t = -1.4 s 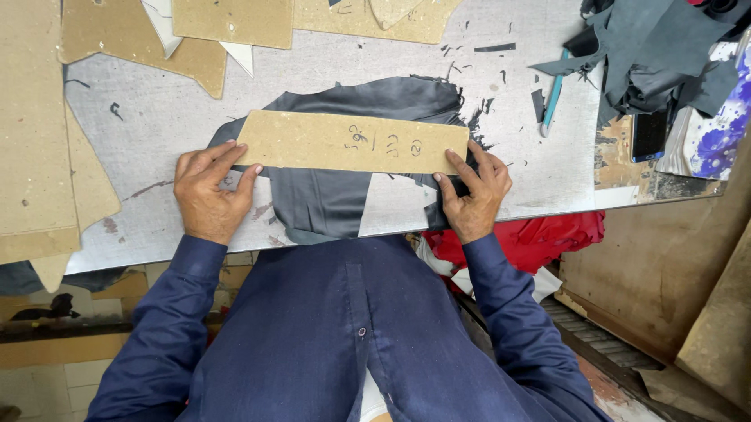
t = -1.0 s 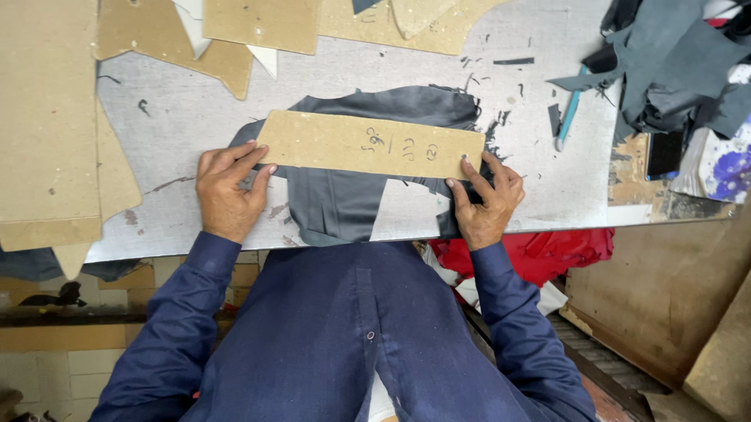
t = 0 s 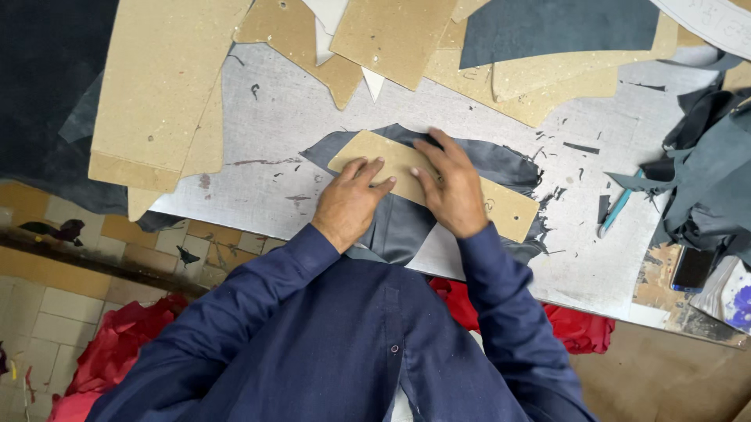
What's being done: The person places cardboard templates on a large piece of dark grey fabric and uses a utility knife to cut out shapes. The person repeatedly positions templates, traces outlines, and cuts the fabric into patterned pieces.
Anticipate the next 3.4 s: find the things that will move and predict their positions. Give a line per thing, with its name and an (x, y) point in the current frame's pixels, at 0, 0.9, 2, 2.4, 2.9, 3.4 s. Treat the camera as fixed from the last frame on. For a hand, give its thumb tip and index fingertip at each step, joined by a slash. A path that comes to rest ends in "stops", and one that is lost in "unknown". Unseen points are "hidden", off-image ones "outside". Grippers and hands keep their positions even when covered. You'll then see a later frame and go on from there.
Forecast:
left hand: (373, 199)/(394, 179) (375, 197)/(391, 179) (375, 188)/(383, 169) (369, 193)/(366, 163) (367, 193)/(358, 159) (364, 193)/(359, 161)
right hand: (416, 173)/(419, 147) (370, 120)/(378, 117) (399, 143)/(403, 140) (492, 250)/(512, 236) (495, 243)/(510, 235) (490, 250)/(513, 241)

